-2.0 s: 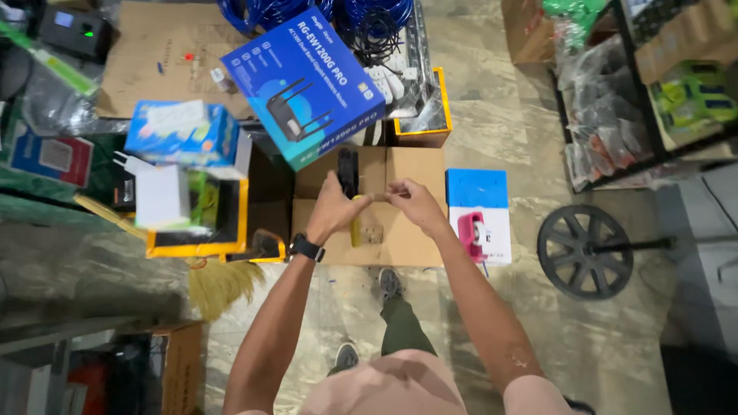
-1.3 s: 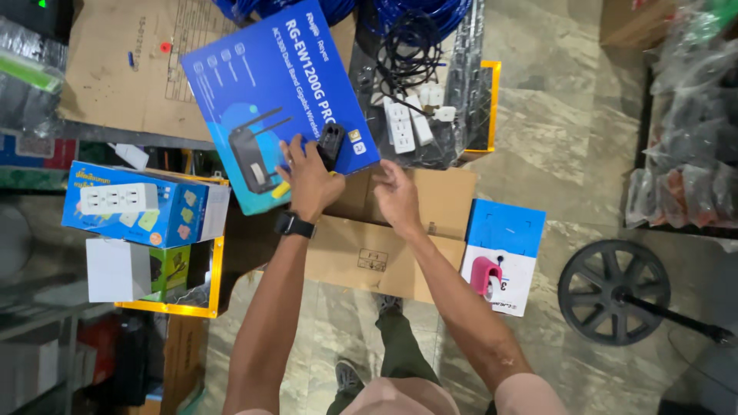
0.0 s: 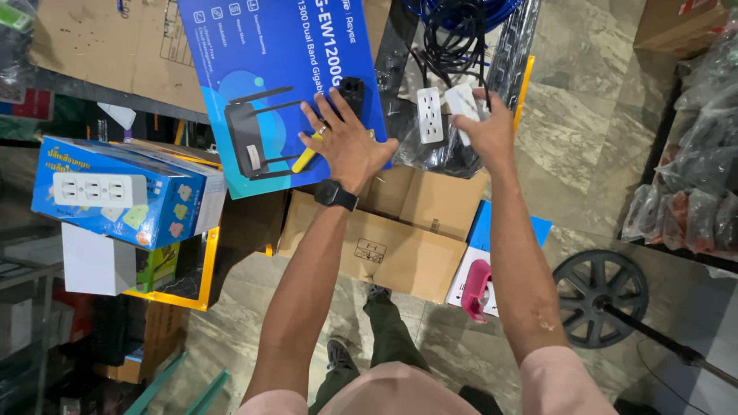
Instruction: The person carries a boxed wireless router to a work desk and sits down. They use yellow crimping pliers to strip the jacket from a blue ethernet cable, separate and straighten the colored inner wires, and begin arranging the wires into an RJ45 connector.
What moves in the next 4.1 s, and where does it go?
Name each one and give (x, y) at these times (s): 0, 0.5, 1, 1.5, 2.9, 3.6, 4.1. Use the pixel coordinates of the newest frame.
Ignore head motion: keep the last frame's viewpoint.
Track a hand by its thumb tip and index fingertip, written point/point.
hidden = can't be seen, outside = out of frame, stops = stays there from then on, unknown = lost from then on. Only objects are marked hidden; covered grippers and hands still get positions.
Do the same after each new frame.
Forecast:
yellow-handled crimping pliers: (332, 122) (343, 128) (342, 150) (399, 192) outside outside outside
white power outlet block: (464, 111) (453, 122) (455, 126) (455, 126) (455, 126) (455, 126) hidden
left hand: (386, 140)/(327, 88) (399, 138)/(335, 87) (358, 188)/(314, 151) (393, 238)/(367, 195) outside outside outside
right hand: (449, 117)/(471, 89) (431, 145)/(469, 95) (413, 175)/(427, 152) (407, 222)/(402, 202) outside outside outside

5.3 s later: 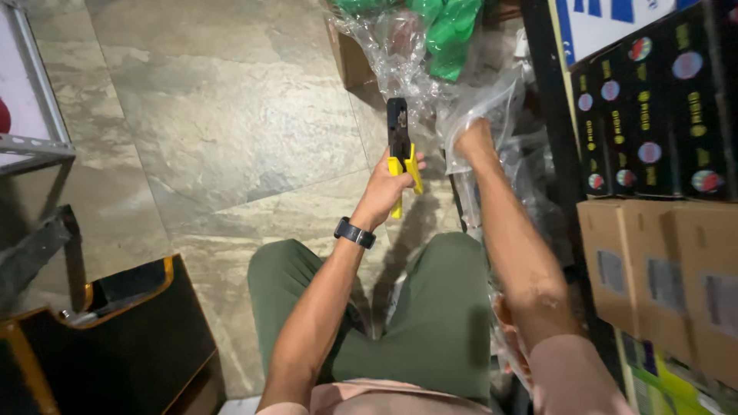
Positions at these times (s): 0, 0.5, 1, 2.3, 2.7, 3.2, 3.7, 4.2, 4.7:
yellow-handled crimping pliers: (401, 154) (400, 142) (404, 138) hidden hidden hidden hidden hidden hidden
left hand: (416, 176)/(419, 133) (411, 166)/(413, 132) (418, 160)/(423, 122) unknown
right hand: (436, 112)/(443, 106) (456, 128)/(460, 116) (451, 130)/(449, 115) unknown

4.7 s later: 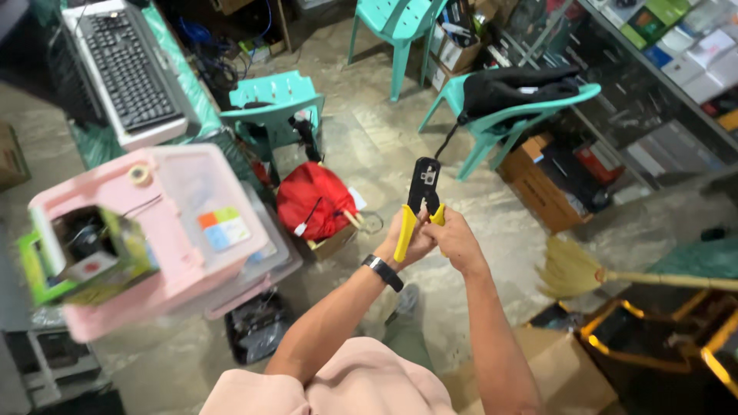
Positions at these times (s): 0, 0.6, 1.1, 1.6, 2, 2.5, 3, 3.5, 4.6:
yellow-handled crimping pliers: (422, 204) (424, 71) outside outside outside outside outside outside outside
clear RJ45 connectors: hidden hidden (375, 17) outside outside outside outside hidden hidden
left hand: (425, 204)/(434, 200) (426, 69)/(440, 66) outside outside outside outside outside outside outside
right hand: (424, 226)/(423, 218) (432, 87)/(426, 79) outside outside outside outside outside outside outside

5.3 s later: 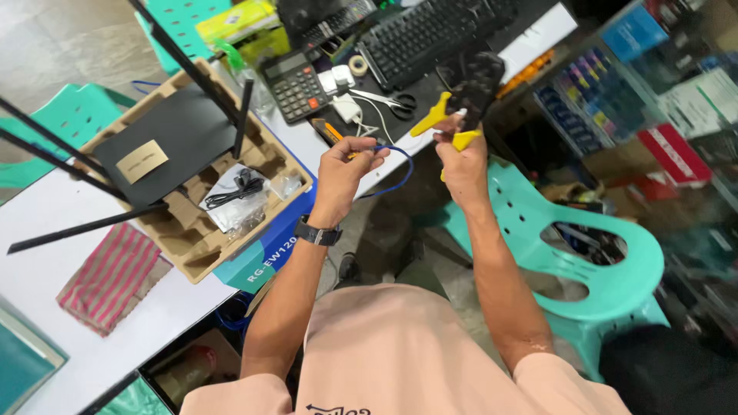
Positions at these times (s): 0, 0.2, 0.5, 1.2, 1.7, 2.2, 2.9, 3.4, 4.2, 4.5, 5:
yellow-handled crimping pliers: (465, 106) (448, 114) (448, 116) (456, 184) (530, 271) (520, 300) (452, 244) (401, 186) (425, 31) (420, 37) (397, 50)
blue ethernet cable: (408, 173) (413, 170) (405, 199) (443, 218) (502, 292) (492, 279) (456, 237) (398, 227) (428, 129) (436, 128) (380, 162)
teal plastic chair: (553, 254) (553, 254) (553, 254) (553, 254) (567, 250) (560, 255) (563, 313) (563, 313) hidden hidden hidden
single clear RJ45 plug: (375, 149) (388, 147) hidden hidden hidden hidden hidden hidden (411, 83) (417, 74) (388, 56)
left hand: (370, 152)/(373, 144) (385, 154)/(387, 144) (409, 152)/(408, 143) (451, 179)/(452, 169) (537, 267)/(533, 256) (527, 291)/(522, 277) (456, 240)/(456, 226) (404, 192)/(409, 177) (407, 90)/(404, 83) (422, 84)/(413, 71) (374, 86)/(368, 75)
right hand: (441, 143)/(445, 128) (428, 145)/(435, 130) (437, 149)/(443, 134) (499, 200)/(513, 186) (565, 295)/(574, 285) (544, 324)/(556, 310) (501, 262)/(486, 227) (416, 225)/(405, 167) (432, 72)/(426, 65) (433, 72)/(421, 71) (402, 89)/(382, 71)

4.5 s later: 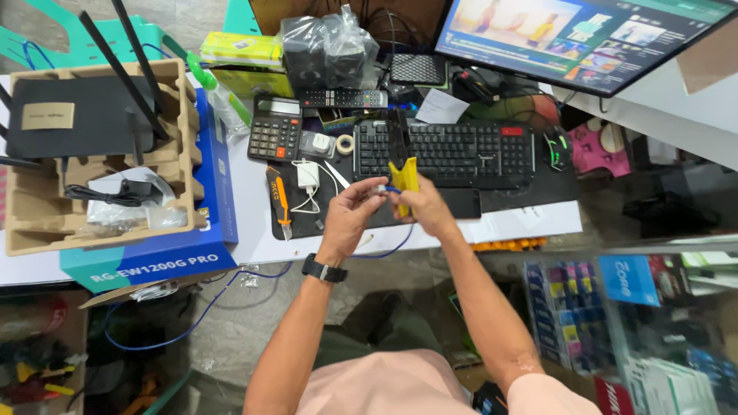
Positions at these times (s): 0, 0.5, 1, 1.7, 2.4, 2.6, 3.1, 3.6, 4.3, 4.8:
yellow-handled crimping pliers: (401, 159) (384, 153) (379, 116) (375, 122) (399, 128) (395, 136) (388, 136) (368, 129) stops
blue ethernet cable: (404, 242) (335, 241) (338, 207) (349, 210) (385, 220) (385, 222) stops
single clear RJ45 plug: (381, 189) (364, 165) (346, 139) (347, 150) (346, 159) (339, 154) hidden hidden hidden hidden
left hand: (379, 201)/(380, 184) (347, 173)/(350, 160) (353, 133)/(345, 106) (355, 144)/(351, 118) (358, 145)/(343, 147) (345, 137)/(336, 134) (343, 139)/(340, 138) (350, 143)/(349, 145) stops
right hand: (401, 196)/(393, 187) (372, 191)/(365, 164) (369, 152)/(365, 122) (375, 156)/(363, 134) (383, 150)/(385, 149) (371, 162)/(363, 158) (356, 151)/(347, 148) (359, 153)/(362, 123) stops

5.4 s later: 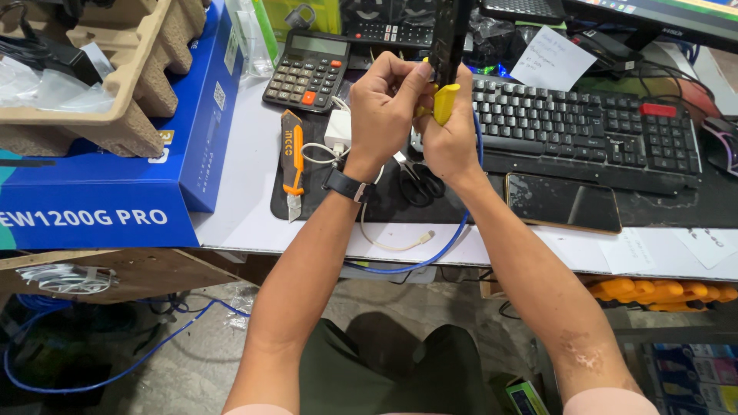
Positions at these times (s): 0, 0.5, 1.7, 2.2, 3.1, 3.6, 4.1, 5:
yellow-handled crimping pliers: (445, 69) (442, 70) (402, 70) (400, 85) (503, 43) (491, 66) (479, 72) (475, 75)
blue ethernet cable: (459, 231) (458, 232) (445, 236) (445, 239) (267, 286) (260, 290) (285, 248) (291, 242)
single clear RJ45 plug: hidden hidden (285, 98) (289, 97) (266, 173) stops
left hand: (425, 67)/(421, 78) (424, 68)/(418, 79) (291, 94)/(288, 88) (302, 95)/(297, 88) (431, 29)/(425, 35) (459, 61)/(458, 45) (462, 78)/(472, 53) (464, 84)/(474, 66)
right hand: (421, 105)/(435, 63) (416, 100)/(426, 77) (384, 103)/(397, 97) (402, 119)/(379, 108) (496, 100)/(479, 41) (482, 119)/(462, 70) (474, 123)/(486, 52) (475, 116)/(492, 55)

